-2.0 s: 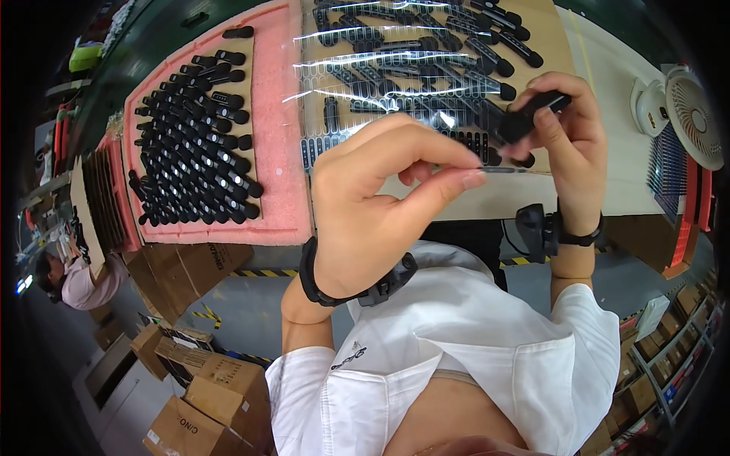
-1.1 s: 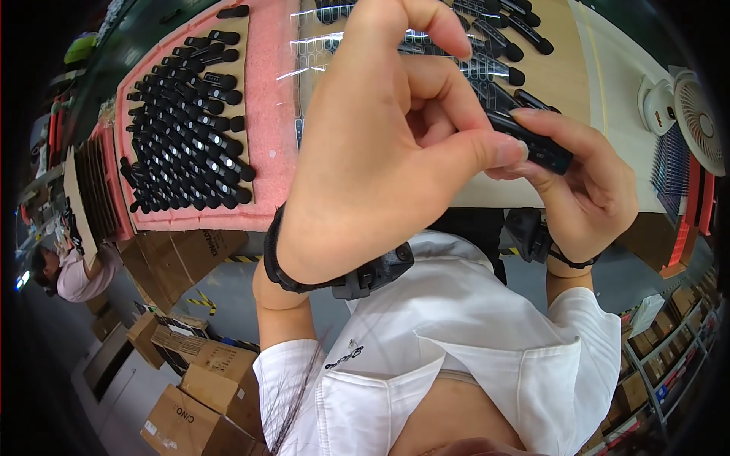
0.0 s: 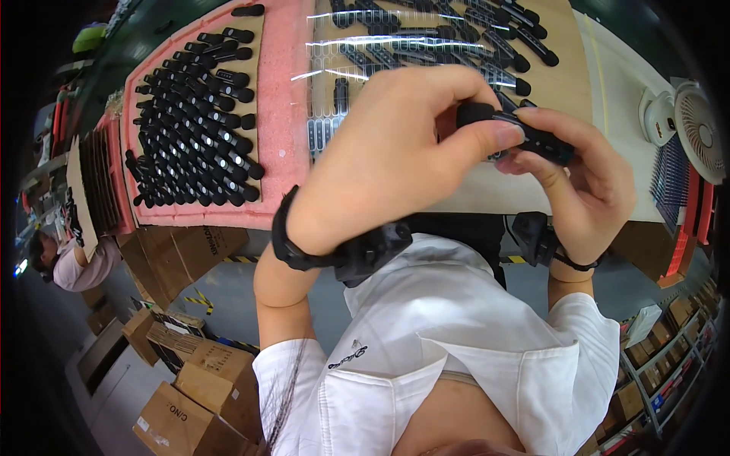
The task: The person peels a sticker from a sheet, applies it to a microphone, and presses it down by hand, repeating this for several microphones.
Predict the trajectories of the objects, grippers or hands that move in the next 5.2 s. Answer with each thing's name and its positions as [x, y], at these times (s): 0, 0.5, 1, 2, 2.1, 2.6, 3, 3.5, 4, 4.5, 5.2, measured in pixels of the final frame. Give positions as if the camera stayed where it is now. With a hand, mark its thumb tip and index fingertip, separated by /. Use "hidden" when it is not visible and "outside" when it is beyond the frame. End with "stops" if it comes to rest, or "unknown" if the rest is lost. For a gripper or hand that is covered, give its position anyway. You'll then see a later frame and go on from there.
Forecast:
clear sticker sheet: [399, 51] [399, 51] [399, 67] [428, 170] [423, 169] [436, 154] [442, 148] [440, 131] [442, 114] [431, 106] [421, 108]
small black microphone: [517, 132] outside outside hidden hidden hidden hidden hidden hidden hidden hidden
left hand: [497, 138]/[492, 128] [410, 71]/[395, 42] [327, 124]/[303, 101] [346, 197]/[355, 194] [354, 193]/[358, 188] [364, 174]/[352, 180] [365, 170]/[350, 166] [443, 225]/[444, 181] [371, 216]/[344, 177] outside outside
right hand: [525, 146]/[525, 106] outside outside [516, 196]/[505, 186] [517, 185]/[503, 175] [514, 167]/[504, 157] [473, 163]/[502, 151] [462, 168]/[500, 152] [501, 167]/[517, 153] [503, 171]/[508, 168] [497, 169]/[502, 166]

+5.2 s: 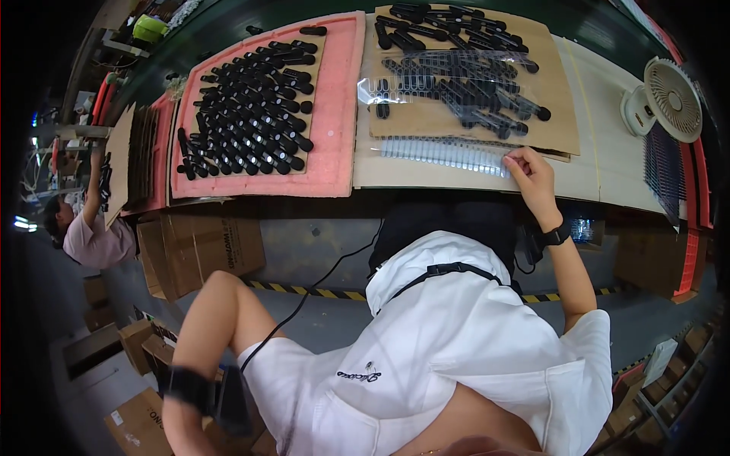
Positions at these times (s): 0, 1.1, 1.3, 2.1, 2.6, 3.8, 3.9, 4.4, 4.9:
clear sticker sheet: [445, 108] [447, 114] [449, 116] [428, 53] [419, 44] [397, 47] [395, 46] [395, 41] [398, 33]
left hand: outside outside/[534, 446] outside/[549, 442] [352, 74]/[328, 51] [471, 80]/[477, 70] [453, 85]/[457, 83] [456, 90]/[458, 87] [451, 90]/[457, 85] [446, 85]/[447, 61]
right hand: [506, 162]/[510, 161] [509, 165]/[512, 165] [510, 164]/[512, 162] [514, 60]/[507, 66] [483, 69]/[483, 77] [461, 43]/[459, 48] [459, 22]/[457, 25] [449, 17]/[451, 23] [515, 27]/[518, 26]

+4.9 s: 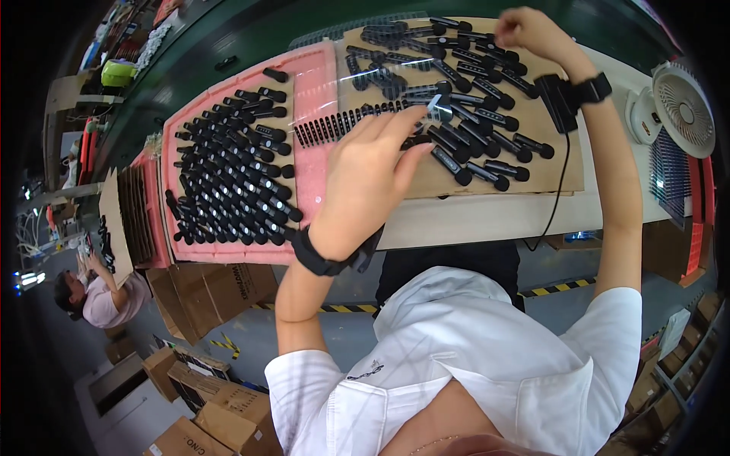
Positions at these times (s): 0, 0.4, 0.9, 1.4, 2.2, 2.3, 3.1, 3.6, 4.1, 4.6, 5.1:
small black microphone: [519, 83] [515, 88] [487, 121] [490, 137] [485, 143] [478, 138] [487, 1] hidden hidden hidden hidden
small black microphone: hidden hidden hidden hidden hidden hidden hidden [456, 17] [494, 54] [485, 128] [486, 133]
narrow black sticker: hidden [440, 168] [499, 154] [502, 141] [499, 145] [491, 139] hidden hidden hidden hidden hidden
narrow black sticker: hidden hidden hidden hidden hidden hidden hidden hidden [447, 140] [490, 133] [493, 139]
narrow black sticker: [435, 104] [441, 128] [419, 45] [418, 41] [456, 50] [456, 51] [365, 58] [375, 71] [394, 51] [438, 49] [448, 59]
left hand: [426, 149]/[425, 118] [431, 179]/[425, 138] [465, 153]/[412, 73] [462, 139]/[410, 63] [459, 147]/[447, 79] [464, 146]/[453, 80] [406, 122]/[361, 76] [402, 137]/[368, 90] [424, 141]/[364, 69] [460, 136]/[401, 62] [463, 135]/[411, 62]
right hand: [499, 31]/[501, 28] [519, 87]/[514, 63] [499, 141]/[491, 97] [495, 158]/[490, 116] [495, 160]/[487, 124] [488, 154]/[479, 125] outside [445, 13]/[444, 10] [497, 53]/[478, 28] [479, 146]/[472, 103] [481, 150]/[475, 106]

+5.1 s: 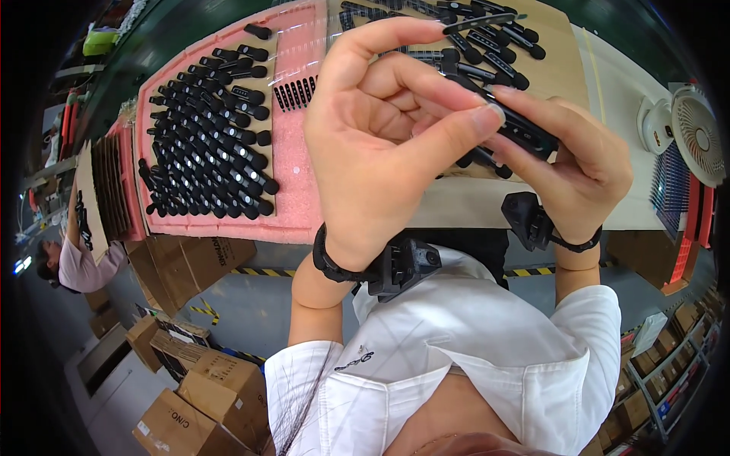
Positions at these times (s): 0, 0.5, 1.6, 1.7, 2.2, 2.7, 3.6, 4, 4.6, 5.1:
small black microphone: [508, 120] [513, 131] outside outside hidden hidden hidden hidden hidden hidden
small black microphone: hidden hidden hidden hidden outside [485, 64] [499, 112] [486, 111] [455, 59] outside
narrow black sticker: hidden hidden hidden hidden hidden [486, 97] [503, 109] [510, 120] [464, 60] hidden
narrow black sticker: [479, 22] [484, 30] [389, 1] hidden hidden hidden hidden hidden outside [431, 30]
left hand: [485, 120]/[428, 19] [481, 136]/[441, 35] [422, 86]/[373, 14] [410, 83]/[361, 18] [429, 93]/[400, 24] [449, 98]/outside [460, 97]/outside [444, 97]/outside [438, 75]/[417, 9] [420, 94]/[403, 67]
right hand: [496, 137]/[501, 86] [501, 145]/[500, 98] outside outside outside [491, 87]/[485, 46] [493, 138]/[488, 81] [498, 138]/[495, 88] [489, 62]/[461, 40] outside

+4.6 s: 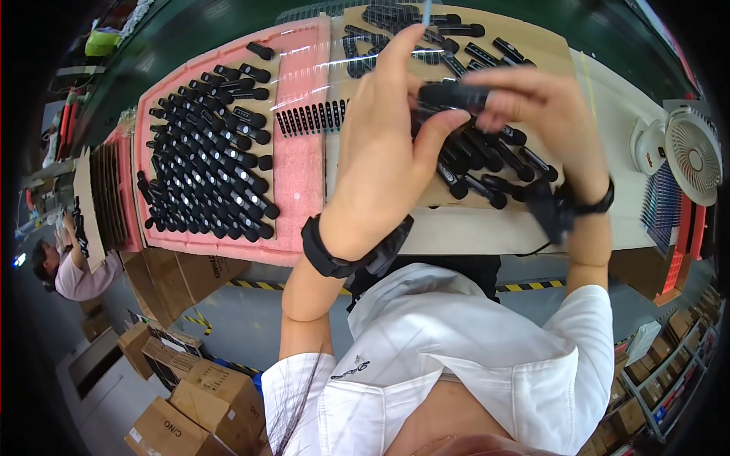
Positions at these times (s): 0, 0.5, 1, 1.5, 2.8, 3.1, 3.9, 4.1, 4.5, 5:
small black microphone: [459, 97] [507, 2] hidden hidden hidden hidden hidden hidden hidden hidden
small black microphone: hidden hidden [513, 42] [484, 142] [477, 133] [469, 126] hidden hidden hidden hidden
narrow black sticker: [427, 11] [440, 73] [449, 153] [503, 156] [494, 134] [486, 124] hidden hidden hidden hidden
left hand: [442, 114]/[426, 47] [424, 134]/[409, 107] [424, 151]/[401, 152] [462, 153]/[439, 162] [477, 143]/[467, 124] [458, 119]/[453, 105] [403, 101]/[402, 87] [414, 99]/[414, 91] [426, 139]/[435, 127] [394, 173]/[386, 159]
right hand: [491, 99]/[465, 76] [513, 1]/[517, 7] [508, 39]/[519, 35] [499, 177]/[525, 143] [496, 150]/[502, 116] [489, 125]/[482, 103] unknown

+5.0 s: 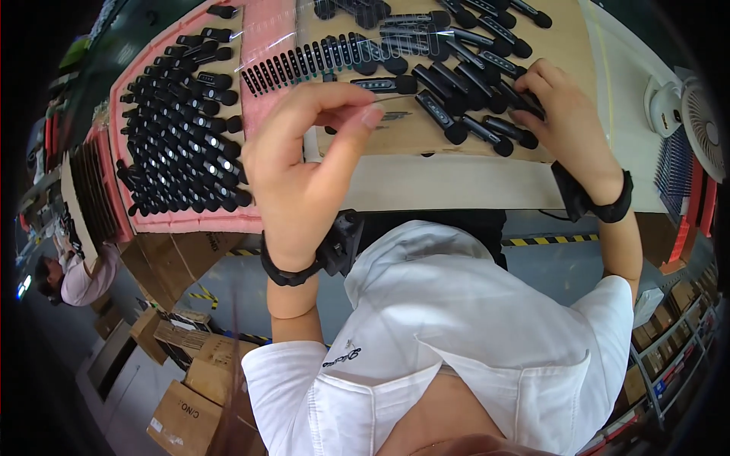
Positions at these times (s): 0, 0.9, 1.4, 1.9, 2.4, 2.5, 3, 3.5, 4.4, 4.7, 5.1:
small black microphone: [525, 103] [513, 92] [483, 121] [494, 125] [493, 130] [472, 120] [447, 103] hidden hidden hidden hidden
small black microphone: hidden hidden hidden hidden hidden hidden hidden hidden outside [493, 37] [469, 96]
narrow black sticker: [390, 99] [479, 134] [492, 131] [504, 137] [503, 140] [499, 132] [465, 103] hidden hidden hidden hidden
narrow black sticker: hidden [418, 51] [442, 58] [476, 42] [475, 53] [464, 51] [419, 47] [383, 47] [436, 110] [434, 106] [485, 124]
narrow black sticker: hidden outside [392, 10] [415, 14] [420, 27] [416, 22] [436, 30] [409, 11] outside outside outside
left hand: [370, 115]/[357, 98] [422, 135]/[328, 14] [439, 129]/[351, 14] [458, 128]/[359, 14] [463, 122]/[376, 11] [458, 124]/[395, 19] [436, 113]/[400, 27] [381, 65]/[309, 1] [395, 106]/[321, 14] [388, 107]/[298, 20] [424, 120]/[330, 10]
right hand: [524, 102]/[524, 86] [503, 101]/[510, 67] [479, 143]/[489, 96] [485, 146]/[498, 98] [491, 148]/[501, 104] [488, 147]/[497, 102] [487, 116]/[465, 87] outside outside [489, 47]/[478, 19] [479, 124]/[471, 64]

